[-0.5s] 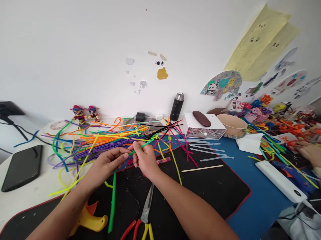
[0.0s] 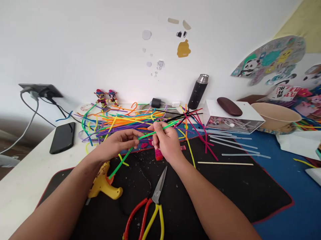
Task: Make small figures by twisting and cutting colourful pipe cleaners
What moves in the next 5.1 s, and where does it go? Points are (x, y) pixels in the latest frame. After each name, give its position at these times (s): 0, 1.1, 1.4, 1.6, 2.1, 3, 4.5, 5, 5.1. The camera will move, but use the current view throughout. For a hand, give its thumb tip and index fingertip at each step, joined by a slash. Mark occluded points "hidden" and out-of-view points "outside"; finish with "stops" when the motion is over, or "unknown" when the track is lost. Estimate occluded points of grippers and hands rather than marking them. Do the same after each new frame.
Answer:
green pipe cleaner: (138, 140) (142, 137) (138, 123) (134, 123) (134, 126) (142, 130) (141, 130) (136, 124) (134, 123)
left hand: (141, 143)/(143, 139) (129, 141)/(138, 136) (120, 129)/(126, 123) (119, 125)/(123, 121) (113, 118)/(116, 120) (127, 125)/(133, 127) (132, 132)/(136, 128) (125, 127)/(125, 122) (123, 126)/(122, 121)
right hand: (155, 119)/(150, 130) (166, 114)/(161, 122) (163, 115)/(159, 124) (159, 117)/(155, 125) (153, 121)/(150, 129) (162, 116)/(155, 126) (158, 119)/(153, 133) (164, 115)/(159, 128) (167, 113)/(162, 127)

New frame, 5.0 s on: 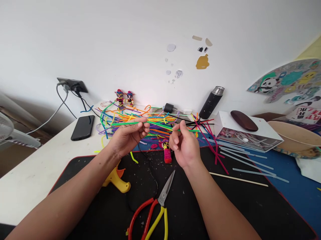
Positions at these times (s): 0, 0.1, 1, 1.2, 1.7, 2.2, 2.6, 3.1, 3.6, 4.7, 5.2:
green pipe cleaner: (154, 123) (153, 122) (130, 105) (139, 110) (154, 125) (161, 124) (160, 123) (160, 121) (168, 122) (155, 130) (155, 138)
left hand: (143, 125)/(144, 121) (142, 123)/(141, 119) (125, 110)/(122, 105) (130, 113)/(127, 108) (141, 124)/(143, 121) (139, 119)/(144, 120) (133, 113)/(137, 116) (124, 107)/(129, 109) (133, 116)/(136, 113) (153, 136)/(163, 128) (153, 138)/(159, 133)
right hand: (182, 118)/(175, 130) (185, 116)/(177, 129) (190, 116)/(182, 127) (184, 118)/(176, 129) (176, 120)/(170, 138) (178, 120)/(170, 127) (180, 119)/(172, 125) (183, 118)/(175, 124) (193, 115)/(183, 120) (184, 118)/(173, 125) (174, 122)/(164, 130)

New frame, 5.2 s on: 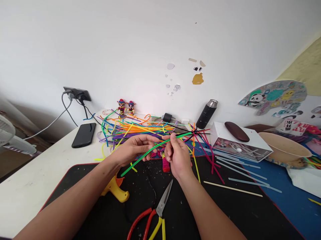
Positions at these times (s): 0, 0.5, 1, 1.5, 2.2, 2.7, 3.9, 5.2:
green pipe cleaner: (155, 147) (151, 141) (117, 116) (133, 130) (132, 126) stops
blue pipe cleaner: hidden hidden hidden hidden hidden (144, 101) (159, 142) (157, 135)
left hand: (154, 147)/(159, 142) (149, 143)/(152, 142) (115, 108)/(122, 114) (141, 126)/(144, 126) (150, 126)/(152, 126) (146, 104)/(146, 105) (156, 148)/(158, 149) (143, 136)/(144, 138)
right hand: (172, 133)/(163, 139) (171, 132)/(166, 144) (181, 128)/(172, 136) (183, 129)/(173, 136) (178, 129)/(169, 138) (170, 133)/(161, 143) (162, 137)/(160, 145) (180, 130)/(173, 134)

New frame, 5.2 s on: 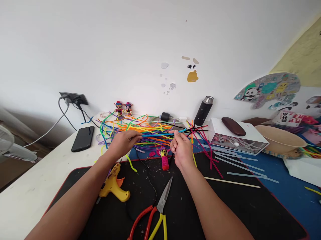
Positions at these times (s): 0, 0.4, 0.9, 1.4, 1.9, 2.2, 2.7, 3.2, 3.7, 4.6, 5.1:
blue pipe cleaner: (154, 135) (151, 134) (156, 147) (142, 147) (147, 146) (149, 144) (148, 147) (149, 145) (151, 145) (139, 141) (140, 143)
left hand: (141, 136)/(142, 138) (140, 134)/(141, 134) (145, 151)/(152, 149) (151, 145)/(147, 152) (149, 148)/(146, 153) (151, 149)/(154, 146) (152, 149)/(149, 158) (153, 146)/(150, 148) (154, 147)/(154, 143) (146, 140)/(147, 141) (148, 142)/(148, 143)
right hand: (176, 128)/(170, 132) (176, 127)/(171, 132) (170, 130)/(166, 134) (160, 135)/(160, 145) (166, 132)/(161, 136) (162, 134)/(158, 140) (160, 135)/(157, 142) (158, 136)/(158, 145) (158, 137)/(158, 150) outside outside

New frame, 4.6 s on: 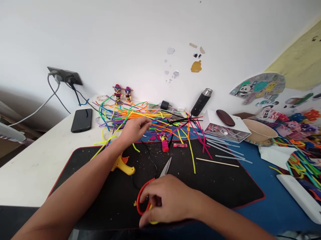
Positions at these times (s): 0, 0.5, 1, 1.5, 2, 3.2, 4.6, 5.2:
blue pipe cleaner: (143, 125) (144, 126) (150, 127) (155, 132) (151, 126) (146, 119) (103, 131) (96, 144)
red and yellow handled scissors: (156, 183) (158, 181) (163, 176) (159, 151) (158, 144) (156, 131) (154, 133) (146, 139)
left hand: (150, 124)/(150, 126) (151, 126)/(151, 128) (158, 128)/(152, 133) (165, 140)/(151, 150) (165, 133)/(156, 138) (158, 115)/(152, 125) (117, 127)/(112, 128) (114, 140)/(110, 139)
right hand: (135, 227)/(142, 206) (140, 234)/(147, 208) (152, 211)/(153, 207) (155, 185)/(153, 189) (158, 156)/(159, 154) (152, 129)/(157, 131) (150, 133)/(156, 134) (139, 144)/(148, 141)

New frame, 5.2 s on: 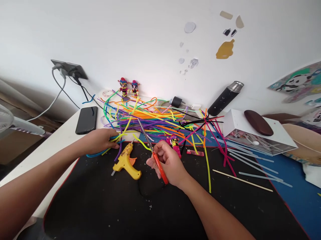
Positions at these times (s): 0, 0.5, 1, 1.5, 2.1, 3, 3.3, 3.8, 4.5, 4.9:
blue pipe cleaner: (100, 149) (115, 133) (134, 113) (159, 110) (161, 112) (153, 111) (152, 112) (153, 114) (154, 117) (154, 117)
red and yellow handled scissors: (153, 151) (163, 133) (175, 132) (180, 130) (176, 133) (171, 138) (169, 138) (168, 140) stops
right hand: (144, 163)/(156, 156) (155, 140)/(164, 138) (175, 133)/(175, 136) (181, 128)/(178, 133) (177, 134)/(172, 134) (176, 137)/(161, 136) (172, 138)/(159, 138) (163, 142)/(158, 142) stops

